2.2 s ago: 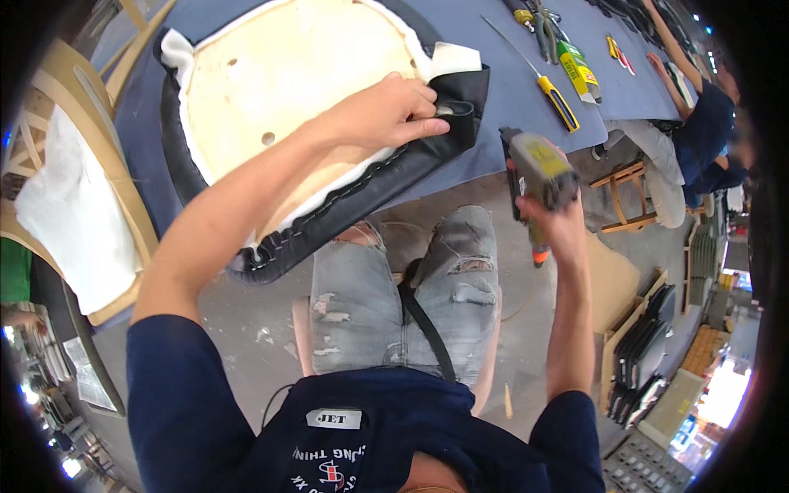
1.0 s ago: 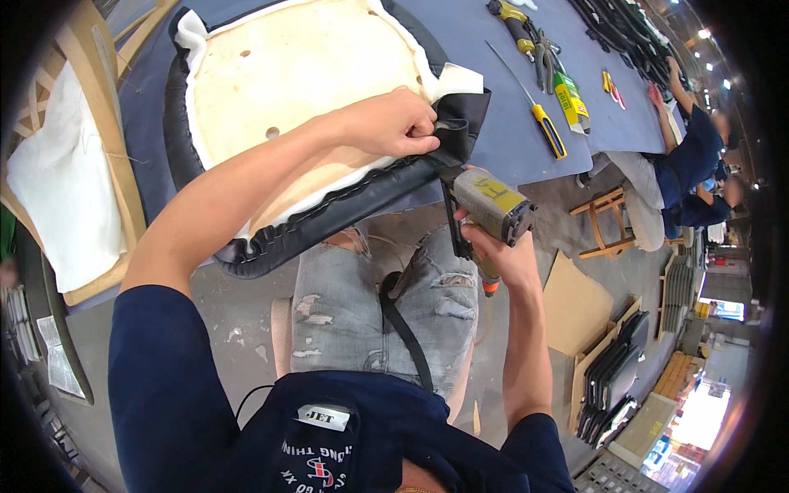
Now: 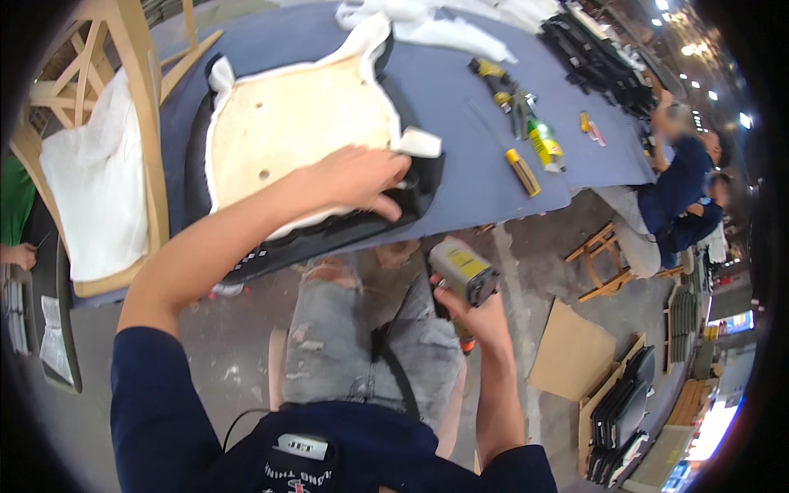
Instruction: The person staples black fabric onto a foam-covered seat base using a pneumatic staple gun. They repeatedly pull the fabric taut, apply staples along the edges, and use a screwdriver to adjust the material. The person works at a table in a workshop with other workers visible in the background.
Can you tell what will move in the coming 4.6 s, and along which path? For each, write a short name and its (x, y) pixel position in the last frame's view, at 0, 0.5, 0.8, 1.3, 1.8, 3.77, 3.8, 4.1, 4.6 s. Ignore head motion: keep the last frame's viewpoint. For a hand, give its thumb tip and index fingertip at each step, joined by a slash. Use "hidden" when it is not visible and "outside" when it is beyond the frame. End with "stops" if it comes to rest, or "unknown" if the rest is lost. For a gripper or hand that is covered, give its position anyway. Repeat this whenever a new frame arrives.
wooden seat base with foam and black fabric: (306, 142) (312, 175) (309, 177) (315, 172) (312, 172) (306, 154) (301, 150) (287, 124) (294, 135)
grey and yellow pneumatic staple gun: (461, 276) (453, 268) (439, 248) (452, 264) (464, 255) (467, 151) (459, 150) (463, 168) (465, 170)
left hand: (399, 206)/(372, 188) (407, 207)/(365, 195) (405, 203)/(367, 193) (420, 204)/(390, 187) (416, 198)/(384, 193) (295, 240)/(288, 225) (291, 234)/(284, 219) (240, 182)/(233, 169) (345, 188)/(329, 174)
right hand: (436, 292)/(448, 249) (431, 285)/(436, 235) (422, 266)/(421, 219) (438, 280)/(441, 233) (442, 274)/(444, 224) (468, 167)/(467, 142) (464, 164)/(464, 140) (454, 180)/(459, 154) (457, 179)/(467, 155)

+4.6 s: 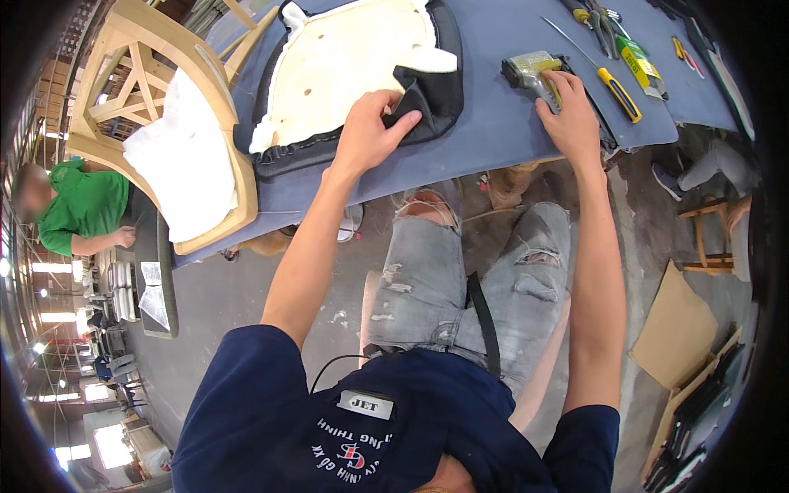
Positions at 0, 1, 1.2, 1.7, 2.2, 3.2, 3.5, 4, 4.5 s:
wooden seat base with foam and black fabric: (351, 74) (333, 90) (340, 92) (342, 98) (337, 75) (357, 54) (357, 61) (349, 59) (339, 57)
long yellow-handled screwdriver: (602, 73) (636, 188) (605, 207) (552, 196) (541, 214) (520, 217) (526, 203) (521, 202) (485, 225)
left hand: (416, 116)/(399, 104) (427, 122)/(400, 115) (427, 129)/(396, 119) (415, 131)/(397, 113) (409, 135)/(398, 124) (409, 136)/(391, 122) (377, 121)/(358, 107) (380, 116)/(362, 101) (396, 121)/(369, 104)
right hand: (542, 98)/(548, 70) (626, 211)/(618, 181) (601, 239)/(609, 199) (578, 225)/(568, 188) (556, 245)/(556, 218) (528, 246)/(530, 226) (521, 218)/(523, 196) (519, 229)/(536, 208) (497, 230)/(472, 242)

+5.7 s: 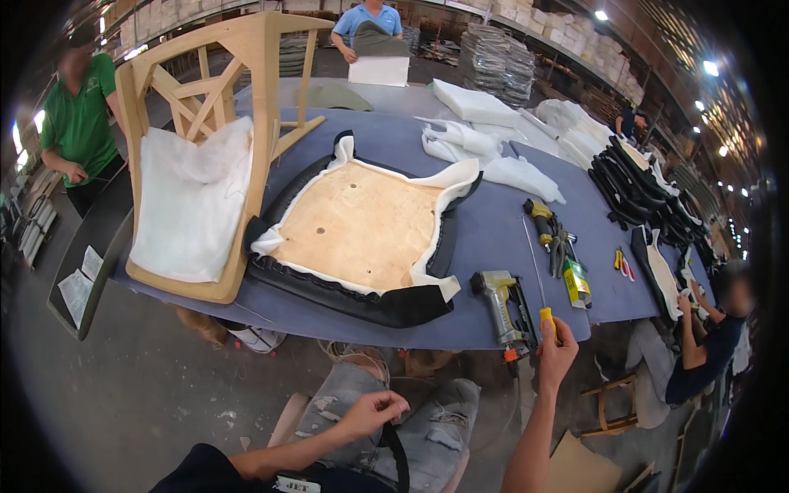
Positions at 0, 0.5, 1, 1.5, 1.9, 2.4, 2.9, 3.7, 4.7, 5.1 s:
wooden seat base with foam and black fabric: (357, 228) (357, 228) (357, 228) (357, 228) (357, 228) (357, 228) (357, 228) (365, 225) (363, 237) (345, 269)
grey and yellow pneumatic staple gun: (505, 311) (505, 311) (505, 311) (505, 311) (505, 311) (505, 311) (505, 311) (501, 296) (509, 306) (449, 382)
long yellow-handled screwdriver: (545, 308) (522, 388) (476, 408) (543, 268) stops
left hand: (401, 405)/(406, 407) (393, 367)/(403, 361) (376, 345)/(385, 347) (363, 354)/(371, 361) (412, 388)/(412, 403) (390, 404)/(391, 401) (412, 436)/(416, 428) (386, 309)/(372, 289) (407, 332)/(411, 295) (409, 322)/(389, 302)
right hand: (548, 317)/(548, 314) (521, 405)/(528, 394) (494, 419)/(499, 404) (499, 329)/(503, 318) (424, 405)/(427, 395) (640, 391)/(661, 380) (652, 355)/(652, 357) (475, 317)/(501, 302) (509, 314)/(536, 278) (425, 403)/(448, 370)

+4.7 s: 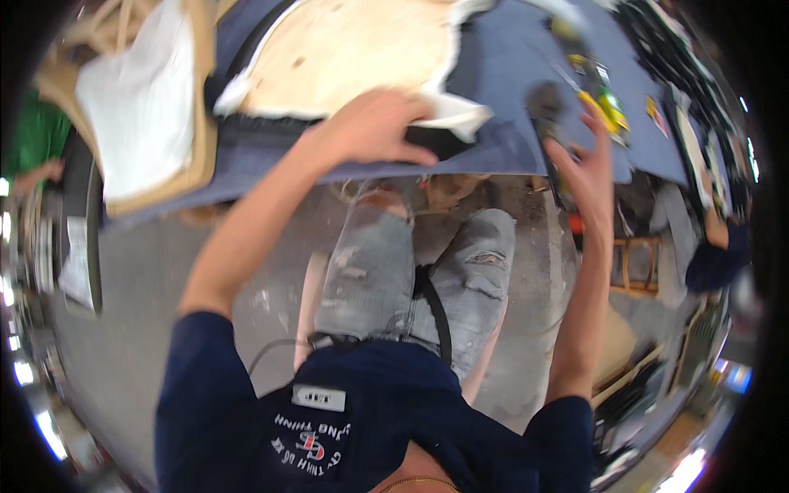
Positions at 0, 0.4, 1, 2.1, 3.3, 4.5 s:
wooden seat base with foam and black fabric: (351, 59) (336, 101) (337, 90) (324, 51) (342, 70) (340, 87)
grey and yellow pneumatic staple gun: (552, 129) (471, 205) (427, 186) (498, 200) (500, 231) (448, 176)
left hand: (428, 163)/(426, 116) (429, 150)/(400, 129) (433, 152)/(396, 129) (430, 156)/(423, 98) (428, 164)/(419, 114) (427, 146)/(414, 116)
right hand: (552, 139)/(580, 101) (463, 254)/(485, 208) (423, 240)/(445, 189) (476, 204)/(482, 189) (475, 235)/(483, 217) (426, 229)/(443, 174)

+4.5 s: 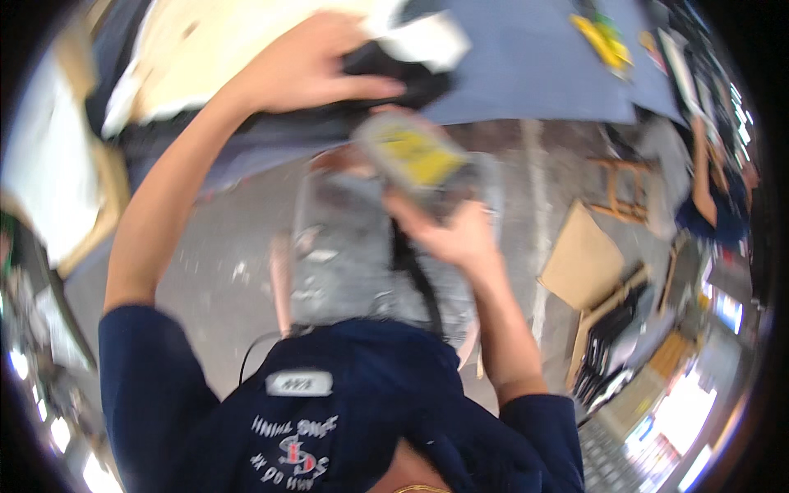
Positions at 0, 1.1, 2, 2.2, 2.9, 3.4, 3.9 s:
wooden seat base with foam and black fabric: (247, 43) (248, 62) (244, 63) (251, 53) (240, 55) (246, 55) (259, 72)
grey and yellow pneumatic staple gun: (413, 163) (451, 207) (425, 161) (445, 181) (437, 143) (475, 199) (480, 216)
left hand: (378, 91)/(356, 55) (360, 90)/(351, 63) (369, 87)/(364, 71) (370, 79)/(365, 63) (370, 77)/(373, 52) (417, 94)/(356, 47) (404, 134)/(386, 86)
right hand: (391, 203)/(404, 129) (418, 219)/(434, 145) (397, 192)/(400, 113) (414, 193)/(419, 123) (414, 179)/(408, 113) (445, 220)/(455, 159) (445, 222)/(459, 156)

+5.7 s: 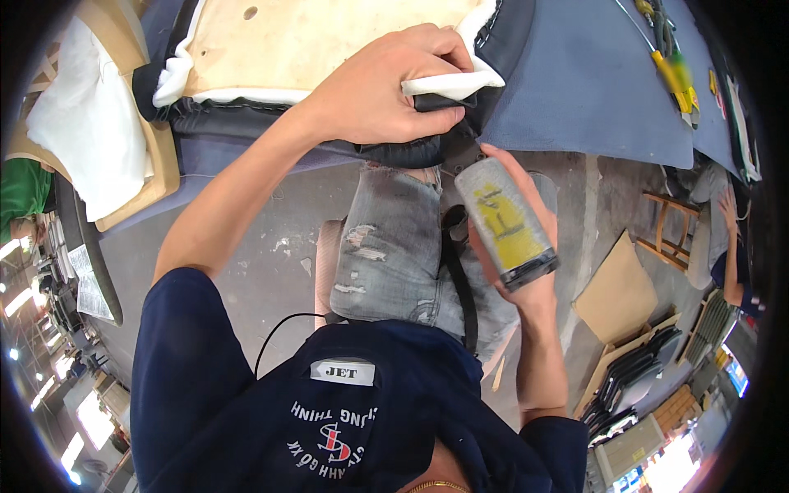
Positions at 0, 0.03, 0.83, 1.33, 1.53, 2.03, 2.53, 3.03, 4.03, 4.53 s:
wooden seat base with foam and black fabric: (333, 43) (333, 44) (329, 12) (335, 45) (333, 50) (321, 6) (350, 31) (347, 45) (342, 62) (339, 36)
grey and yellow pneumatic staple gun: (501, 216) (506, 213) (537, 235) (520, 217) (525, 206) (525, 151) (545, 258) (514, 257) (516, 248) (513, 193)
left hand: (453, 114)/(460, 95) (453, 114)/(460, 94) (480, 109)/(453, 55) (478, 95)/(439, 67) (475, 96)/(441, 71) (485, 17)/(463, 28) (489, 131)/(420, 94) (479, 110)/(423, 92) (480, 121)/(429, 107) (477, 80)/(439, 79)
right hand: (480, 221)/(487, 149) (483, 220)/(488, 148) (503, 246)/(528, 179) (490, 212)/(506, 143) (488, 212)/(501, 139) (503, 195)/(504, 136) (515, 270)/(537, 209) (489, 257)/(510, 188) (489, 246)/(498, 173) (494, 230)/(487, 142)

